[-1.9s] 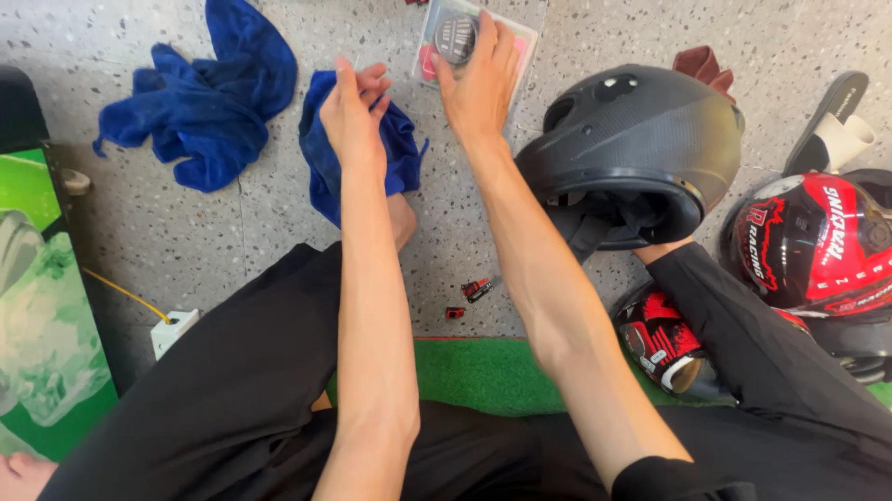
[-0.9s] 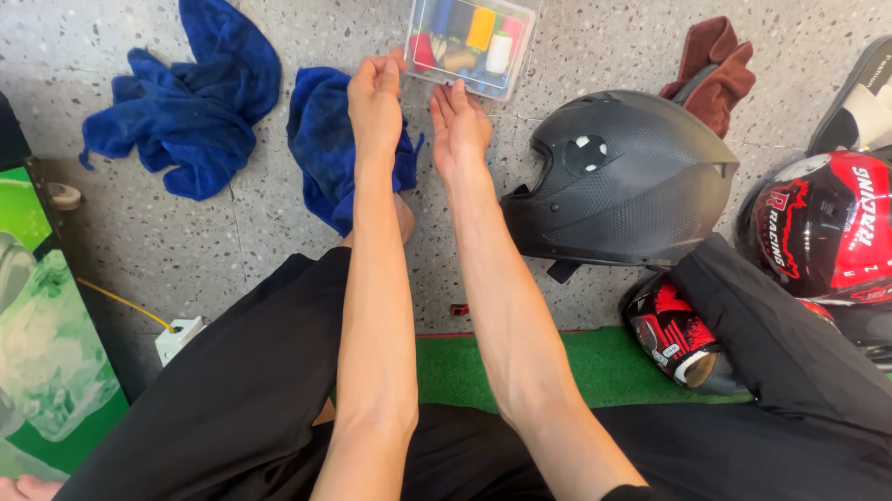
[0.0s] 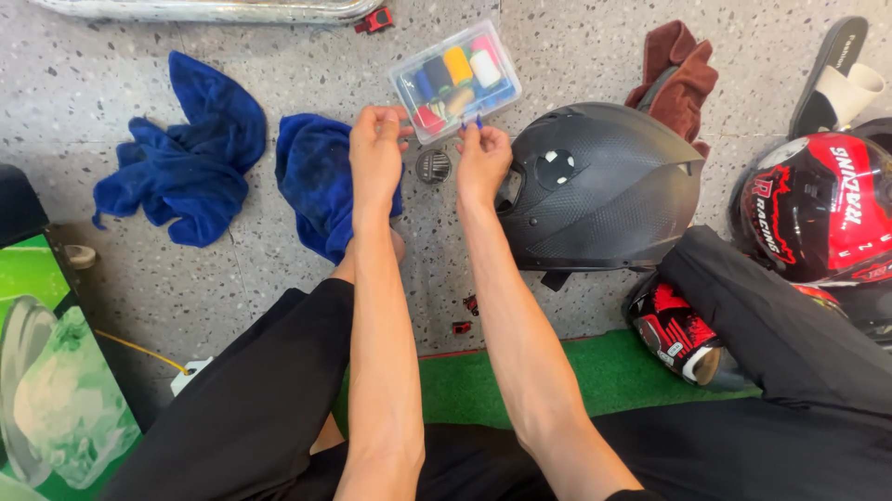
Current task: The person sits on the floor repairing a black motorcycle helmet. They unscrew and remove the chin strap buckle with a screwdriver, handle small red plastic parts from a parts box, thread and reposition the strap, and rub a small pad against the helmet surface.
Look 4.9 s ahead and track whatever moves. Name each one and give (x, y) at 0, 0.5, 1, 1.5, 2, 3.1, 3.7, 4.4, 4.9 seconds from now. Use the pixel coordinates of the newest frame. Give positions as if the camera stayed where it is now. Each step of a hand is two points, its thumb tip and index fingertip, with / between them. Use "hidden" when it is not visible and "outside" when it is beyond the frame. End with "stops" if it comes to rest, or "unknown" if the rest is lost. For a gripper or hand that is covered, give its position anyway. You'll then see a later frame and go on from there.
clear plastic sewing box: (454, 81) (430, 90) (431, 94) (432, 100) (427, 89) (440, 104) (433, 122) stops
black thread spool with green core: (438, 74) (438, 74) (438, 74) (421, 90) (405, 105) outside hidden (782, 490) (712, 471)
left hand: (391, 113)/(401, 116) (413, 125)/(415, 127) (441, 145)/(392, 123) (414, 120)/(369, 97) (388, 99)/(352, 94) (435, 122)/(400, 105) (767, 358)/(742, 329) (508, 237)/(493, 240) (532, 316)/(509, 311)
right hand: (473, 123)/(474, 126) (461, 130)/(467, 131) (460, 134)/(469, 128) (455, 139)/(461, 131) (405, 118)/(421, 95) (814, 244)/(756, 216) (824, 333)/(740, 313) (757, 394)/(742, 384) outside

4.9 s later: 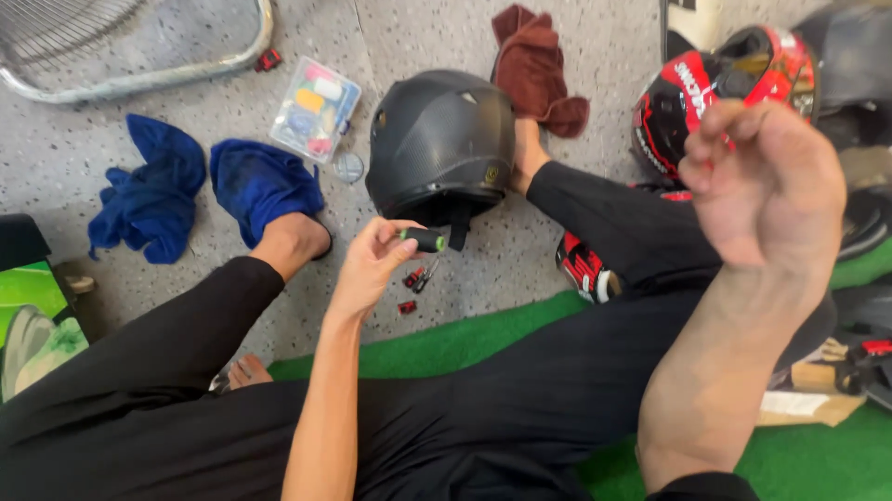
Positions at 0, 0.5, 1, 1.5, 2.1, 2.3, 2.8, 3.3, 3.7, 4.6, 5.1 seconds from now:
black thread spool with green core: (422, 239) (456, 285) hidden hidden hidden hidden hidden hidden hidden hidden hidden
brown towel: (535, 72) (535, 72) (535, 72) (535, 72) (535, 72) (535, 72) (524, 83) (564, 87) stops
left hand: (412, 244)/(391, 243) (456, 288)/(447, 274) (475, 274)/(456, 271) (387, 212)/(390, 238) (399, 208)/(413, 213) (393, 196)/(400, 204) (401, 196)/(409, 205) (429, 217)/(434, 224) (497, 252)/(493, 237) (543, 241)/(543, 235) (517, 243)/(511, 253)
right hand: (776, 135)/(746, 162) (745, 130)/(715, 161) (643, 155)/(622, 130) (641, 170)/(640, 155) (497, 212)/(498, 213) (562, 149)/(557, 147) (544, 120)/(558, 129) (589, 108)/(587, 122) (587, 146)/(584, 151) unknown

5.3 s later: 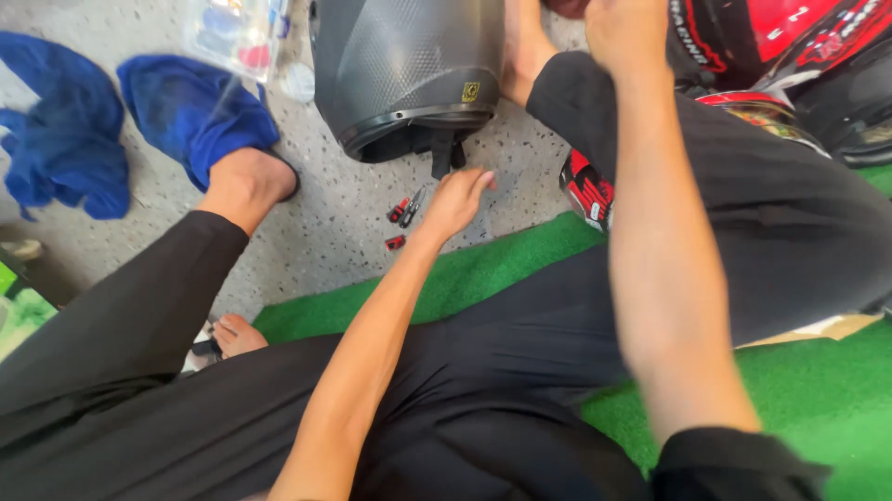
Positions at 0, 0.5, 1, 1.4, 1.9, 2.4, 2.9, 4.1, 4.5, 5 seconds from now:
left hand: (492, 175)/(490, 185) (468, 175)/(466, 193) (459, 168)/(466, 178) (465, 166)/(468, 178) (472, 167)/(472, 182) (475, 163)/(475, 178) (464, 145)/(474, 158) (451, 166)/(457, 170) (454, 171)/(465, 170) (470, 182)/(482, 189)
right hand: (595, 2)/(607, 2) (474, 133)/(466, 149) (520, 79)/(511, 78) outside outside outside (585, 33)/(569, 67) (463, 120)/(446, 107) (495, 106)/(476, 86) (521, 101)/(503, 84)

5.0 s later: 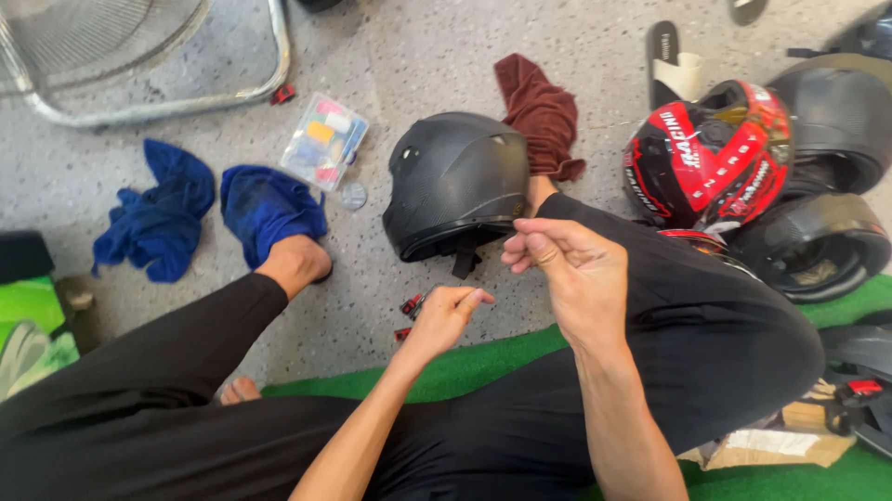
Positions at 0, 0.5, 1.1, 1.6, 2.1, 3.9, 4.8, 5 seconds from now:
sewing needle: hidden hidden hidden hidden hidden hidden (598, 351) (672, 378)
left hand: (479, 292)/(487, 300) (461, 286)/(442, 251) (480, 270)/(479, 268) (469, 279)/(471, 277) (447, 290)/(448, 286) (365, 297)/(375, 290) (583, 373)/(584, 353) (650, 408)/(647, 375)
right hand: (529, 237)/(518, 225) (527, 238)/(525, 232) (520, 263)/(519, 244) (510, 278)/(513, 261) (521, 360)/(519, 333) (533, 457)/(530, 454) (668, 363)/(689, 349) (734, 374)/(741, 350)

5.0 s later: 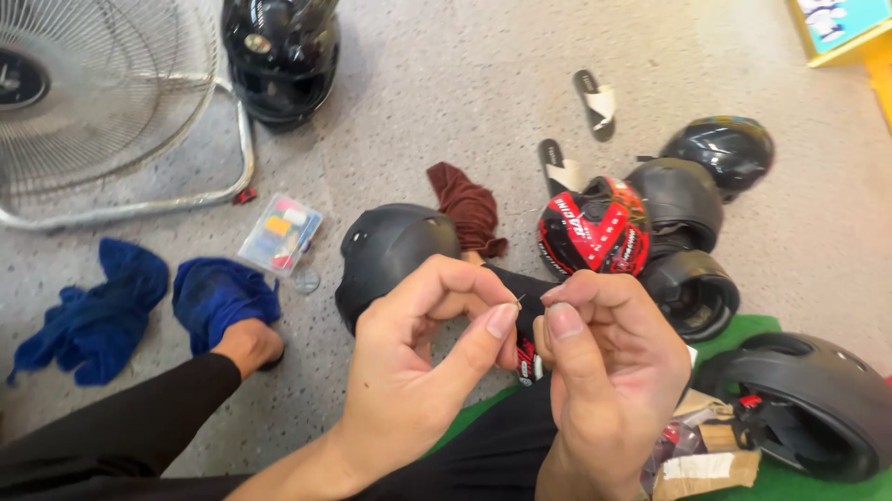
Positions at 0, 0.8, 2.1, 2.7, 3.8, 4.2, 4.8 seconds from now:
sewing needle: (517, 301) (501, 249) (431, 259) hidden (392, 276) (363, 272) (383, 279)
left hand: (509, 319)/(507, 304) (471, 288)/(485, 262) (402, 273)/(420, 242) (273, 180)/(334, 232) (339, 335)/(358, 271) (326, 337)/(326, 283) (340, 338)/(337, 288)
right hand: (560, 311)/(561, 297) (557, 258)/(577, 225) (548, 227)/(579, 212) (588, 347)/(615, 340) (470, 275)/(503, 257) (439, 286)/(474, 275) (427, 290)/(460, 281)

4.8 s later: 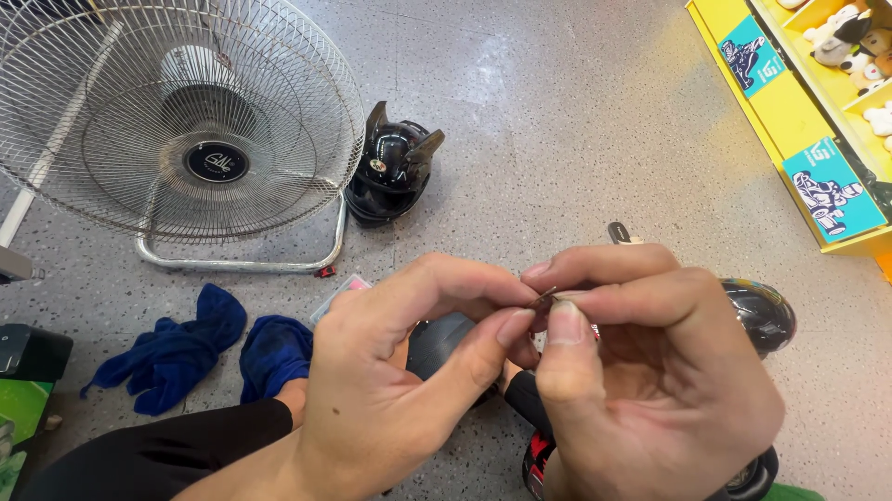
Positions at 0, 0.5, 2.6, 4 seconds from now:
sewing needle: (545, 294) (545, 294) (522, 270) (542, 293)
left hand: (518, 319)/(523, 295) (518, 320)/(521, 296) (499, 299)/(512, 276) (512, 328)/(521, 299)
right hand: (562, 302)/(582, 295) (559, 302)/(579, 291) (655, 392)/(659, 397) (580, 308)/(605, 306)

